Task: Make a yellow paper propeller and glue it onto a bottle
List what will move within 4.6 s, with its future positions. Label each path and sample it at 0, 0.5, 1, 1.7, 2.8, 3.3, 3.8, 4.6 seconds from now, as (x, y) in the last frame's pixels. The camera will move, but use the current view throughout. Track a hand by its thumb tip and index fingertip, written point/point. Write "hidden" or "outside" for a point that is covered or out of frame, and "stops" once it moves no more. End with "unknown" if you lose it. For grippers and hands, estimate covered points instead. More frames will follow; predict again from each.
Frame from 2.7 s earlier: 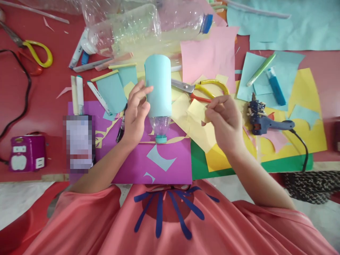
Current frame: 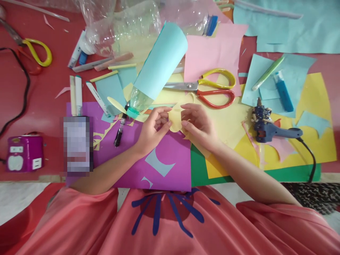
rounded yellow paper propeller blade: (175, 118) (177, 121) (180, 126) (177, 127) (176, 122) (178, 126) (177, 124) (176, 123)
left hand: (176, 123)/(171, 112) (175, 124)/(173, 113) (176, 126)/(175, 117) (180, 124)/(173, 124) (177, 120)/(169, 126) (181, 123)/(166, 131) stops
right hand: (180, 122)/(180, 109) (178, 123)/(178, 111) (177, 121)/(178, 116) (172, 126)/(176, 123) (176, 123)/(181, 129) (175, 125)/(186, 130) (176, 122)/(185, 130) (175, 124)/(182, 129)

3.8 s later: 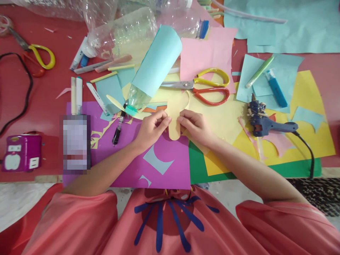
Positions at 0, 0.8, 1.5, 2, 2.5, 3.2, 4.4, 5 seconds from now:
left hand: (178, 118)/(163, 126) (177, 119)/(163, 127) (175, 117)/(164, 125) (179, 118)/(163, 127) (178, 121)/(163, 128) (175, 118)/(167, 120) (173, 114)/(157, 125) (177, 124)/(168, 126)
right hand: (173, 117)/(182, 126) (172, 120)/(179, 125) (175, 117)/(181, 125) (171, 120)/(183, 126) (170, 121)/(183, 127) (176, 120)/(173, 123) (172, 122)/(180, 126) (174, 122)/(181, 127)

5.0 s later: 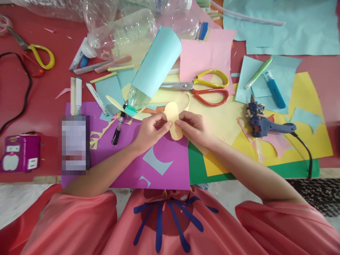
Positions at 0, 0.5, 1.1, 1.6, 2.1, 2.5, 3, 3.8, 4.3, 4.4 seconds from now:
rounded yellow paper propeller blade: (173, 121) (175, 123) (180, 119) (176, 127) (174, 123) (172, 125) (171, 127) (175, 132) (173, 124) (173, 124)
left hand: (176, 125)/(167, 127) (178, 122)/(166, 127) (175, 127)/(174, 116) (177, 124)/(170, 125) (174, 122)/(168, 117) (176, 124)/(173, 113) (177, 124)/(172, 116) (181, 131)/(164, 136) (178, 123)/(163, 132) (178, 123)/(163, 132)
right hand: (174, 123)/(180, 127) (173, 122)/(182, 128) (178, 115)/(184, 123) (171, 121)/(183, 128) (180, 116)/(182, 121) (178, 115)/(183, 124) (178, 114)/(185, 124) (179, 116)/(184, 126) (171, 123)/(180, 129) (171, 123)/(181, 129)

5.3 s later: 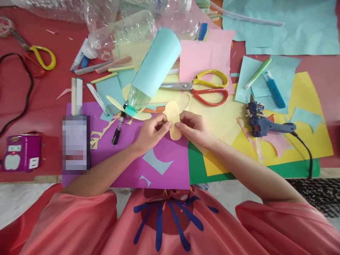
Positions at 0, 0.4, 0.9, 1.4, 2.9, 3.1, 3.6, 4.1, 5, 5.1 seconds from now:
rounded yellow paper propeller blade: (173, 121) (170, 123) (171, 123) (173, 118) (180, 118) (180, 118) (182, 119) (183, 121) (183, 117) (181, 119)
left hand: (177, 122)/(164, 130) (176, 129)/(172, 130) (176, 128)/(170, 130) (165, 117)/(162, 107) (174, 131)/(185, 111) (174, 132)/(183, 110) (174, 134)/(182, 111) (174, 135)/(183, 113) (175, 133)/(185, 114) (175, 133)/(183, 117)
right hand: (173, 125)/(182, 128) (173, 126)/(177, 128) (178, 121)/(177, 128) (178, 120)/(181, 124) (179, 115)/(182, 120) (182, 115)/(184, 123) (181, 116)/(184, 122) (179, 120)/(183, 123) (179, 116)/(184, 120) (177, 119)/(182, 122)

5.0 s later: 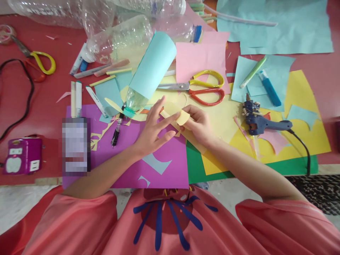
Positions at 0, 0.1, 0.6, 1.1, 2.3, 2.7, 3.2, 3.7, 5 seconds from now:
rounded yellow paper propeller blade: (180, 118) (178, 119) (175, 126) (173, 125) (171, 121) (170, 122) (170, 122) (171, 124) (169, 119)
left hand: (172, 133)/(181, 114) (173, 133)/(180, 117) (168, 125)/(171, 123) (167, 125)/(180, 123) (173, 130)/(163, 105) (171, 127)/(163, 106) (171, 124)/(163, 107) (174, 128)/(165, 108) (173, 126)/(174, 120)
right hand: (175, 116)/(181, 120) (174, 119)/(179, 122) (172, 124)/(176, 127) (168, 128)/(176, 128) (172, 123)/(174, 126) (168, 124)/(176, 128) (168, 123)/(175, 127) (170, 123)/(175, 129) (170, 124)/(173, 126)

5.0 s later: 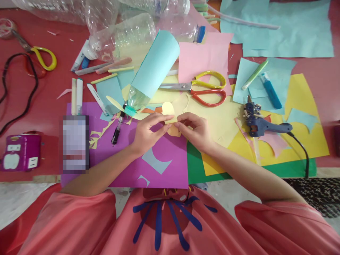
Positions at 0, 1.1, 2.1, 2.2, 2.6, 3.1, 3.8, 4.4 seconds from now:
rounded yellow paper propeller blade: (171, 119) (171, 124) (172, 125) stops
left hand: (174, 126)/(176, 120) (172, 124)/(175, 123) (171, 122)/(169, 123) (171, 122)/(170, 123) (172, 122)/(169, 123) (167, 124)/(168, 125) (169, 127)/(168, 129) (167, 122)/(165, 125)
right hand: (172, 124)/(174, 125) (174, 123)/(175, 125) (174, 121)/(176, 124) (175, 121)/(176, 124) (175, 120)/(176, 124) (175, 122)/(176, 127) (173, 125)/(174, 131) (178, 120)/(180, 124)

